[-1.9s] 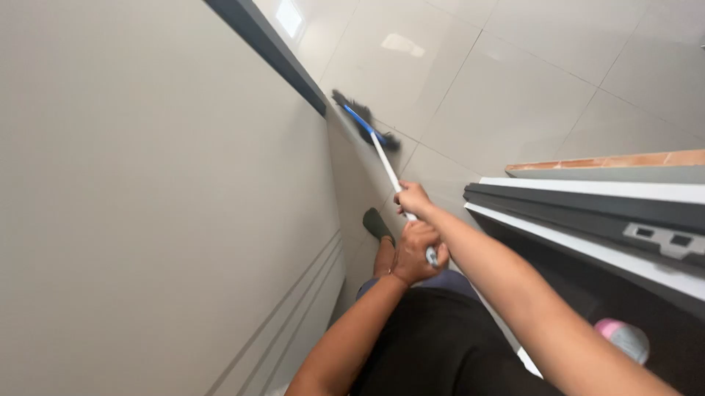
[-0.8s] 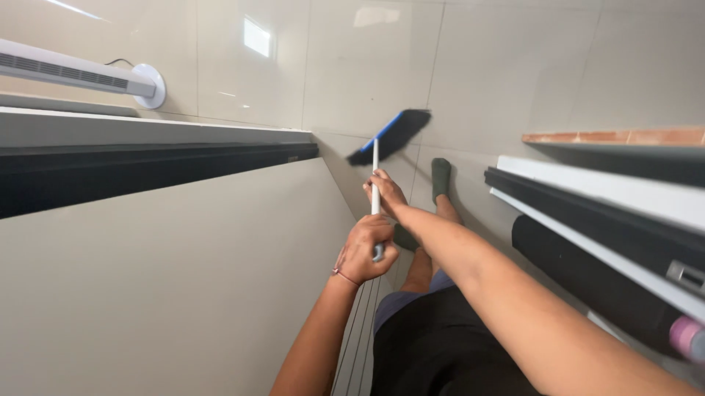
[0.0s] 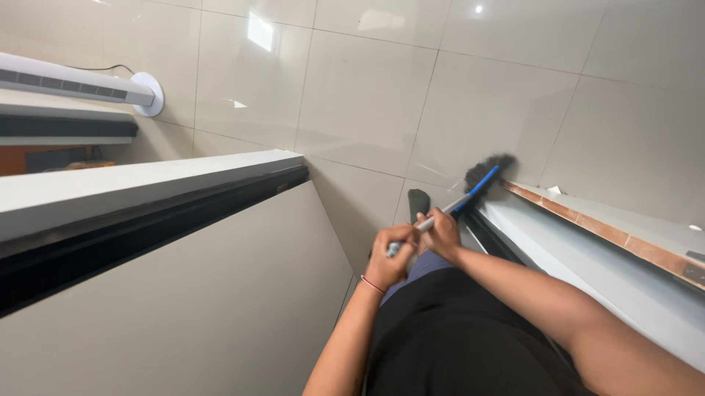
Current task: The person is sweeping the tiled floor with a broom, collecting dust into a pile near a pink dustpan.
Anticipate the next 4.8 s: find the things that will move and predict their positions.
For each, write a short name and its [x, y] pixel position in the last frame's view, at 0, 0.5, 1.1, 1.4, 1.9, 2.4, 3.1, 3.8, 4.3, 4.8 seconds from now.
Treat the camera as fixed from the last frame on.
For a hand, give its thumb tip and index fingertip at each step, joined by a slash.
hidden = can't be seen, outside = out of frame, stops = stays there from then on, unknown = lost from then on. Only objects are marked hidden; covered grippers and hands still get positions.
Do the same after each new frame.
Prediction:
blue broom with white handle: [449, 209] [357, 153] [441, 157] [324, 83] outside outside outside [319, 90] [354, 247] [235, 75]
left hand: [412, 245]/[407, 246] [432, 241]/[428, 242] [387, 170]/[383, 177] [324, 127]/[316, 133] [379, 32]/[358, 35] outside outside [419, 49]/[410, 78] [351, 165]/[360, 178] outside/[232, 21]
right hand: [417, 215]/[427, 219] [361, 187]/[364, 182] [414, 168]/[424, 174] [325, 116]/[330, 114] [349, 39]/[361, 42] [412, 11]/[420, 10] outside [364, 106]/[367, 98] [384, 234]/[380, 237] [281, 78]/[280, 79]

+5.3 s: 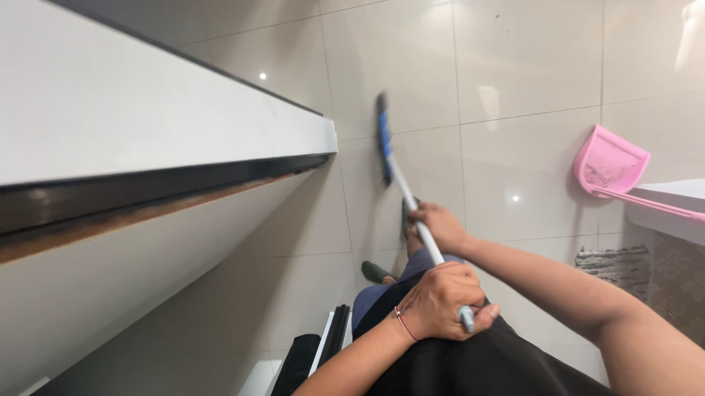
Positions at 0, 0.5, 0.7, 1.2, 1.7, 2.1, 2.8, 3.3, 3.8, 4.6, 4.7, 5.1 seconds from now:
blue broom with white handle: [404, 189] [430, 155] [448, 112] [500, 127] [525, 151] outside [567, 109] outside outside outside outside outside
left hand: [495, 309]/[465, 313] [484, 220]/[464, 227] [483, 194]/[468, 198] [526, 239]/[491, 223] [555, 134]/[540, 139] [619, 49]/[596, 46] [581, 46]/[576, 45] outside outside outside outside outside
right hand: [412, 231]/[411, 223] [429, 185]/[428, 181] [441, 150]/[440, 145] [475, 167]/[480, 166] [476, 165]/[477, 169] [547, 5]/[551, 7] [501, 108]/[515, 117] outside outside outside outside outside

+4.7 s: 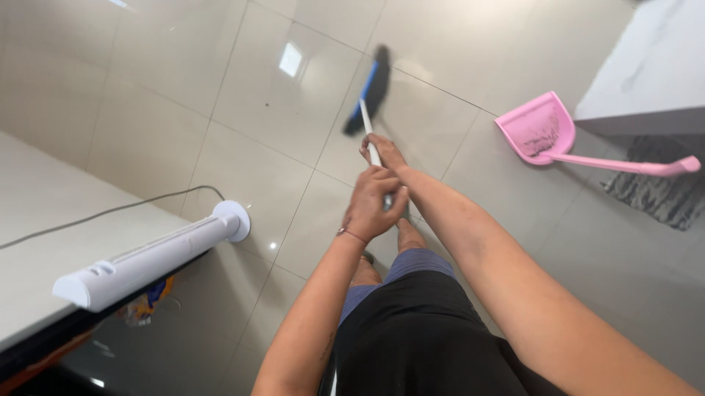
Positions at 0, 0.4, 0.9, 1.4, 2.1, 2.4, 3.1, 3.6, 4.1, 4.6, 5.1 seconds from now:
blue broom with white handle: [368, 128] [357, 148] [361, 191] [262, 179] [277, 347] [255, 289] [145, 156] [186, 238] [160, 158] [143, 208] [165, 394]
left hand: [403, 188]/[395, 196] [419, 228]/[402, 237] [348, 221]/[344, 226] [329, 235]/[322, 248] [278, 297]/[286, 300] [242, 276]/[252, 286] [146, 177]/[159, 190] [168, 186]/[182, 201] [147, 149]/[157, 162] [151, 248]/[163, 260] [140, 378]/[154, 389]
right hand: [364, 150]/[365, 147] [361, 173]/[366, 167] [359, 199]/[362, 200] [290, 197]/[290, 187] [303, 322]/[299, 321] [293, 284]/[292, 283] [205, 161]/[202, 160] [239, 225]/[238, 228] [217, 156]/[213, 156] [210, 207]/[209, 206] [216, 359]/[212, 365]

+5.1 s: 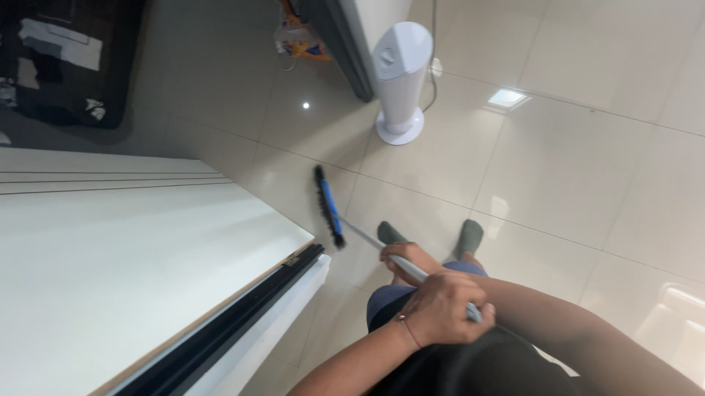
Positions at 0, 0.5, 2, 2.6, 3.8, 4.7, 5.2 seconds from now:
blue broom with white handle: [372, 242] [312, 192] [568, 189] [660, 158] [604, 195] [500, 210] [389, 204]
left hand: [491, 308]/[467, 314] [351, 219]/[344, 225] [644, 245]/[620, 244] [703, 297]/[661, 285] [680, 267]/[652, 261] [502, 254]/[486, 251] [348, 249]/[335, 255]
right hand: [391, 264]/[382, 259] [321, 206]/[320, 204] [542, 219]/[540, 211] [597, 201]/[600, 198] [553, 219]/[555, 216] [466, 225]/[467, 219] [374, 223]/[378, 211]

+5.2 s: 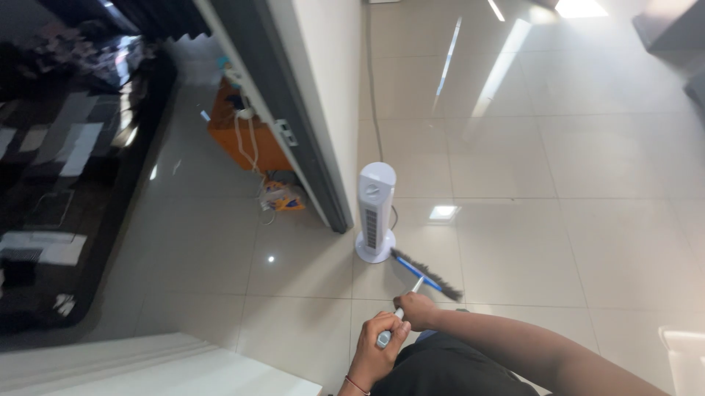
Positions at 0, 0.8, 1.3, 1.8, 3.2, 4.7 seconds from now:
blue broom with white handle: [415, 289] [238, 259] [159, 244] [44, 234] outside outside
left hand: [409, 323]/[397, 337] [261, 236]/[259, 249] [160, 206]/[163, 216] [30, 178]/[44, 193] outside outside
right hand: [402, 321]/[400, 309] [264, 273]/[265, 275] [197, 241]/[195, 250] [95, 225]/[96, 237] outside outside

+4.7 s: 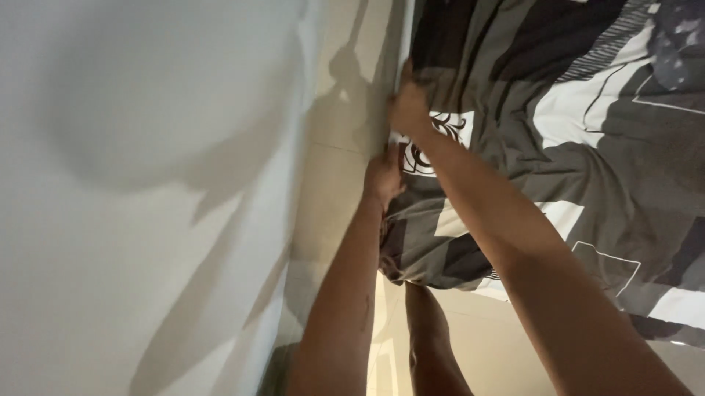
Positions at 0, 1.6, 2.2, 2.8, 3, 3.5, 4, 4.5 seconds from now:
blue broom with white handle: [405, 49] outside outside outside outside outside outside outside
right hand: [397, 96]/[412, 54] outside outside outside outside outside outside outside

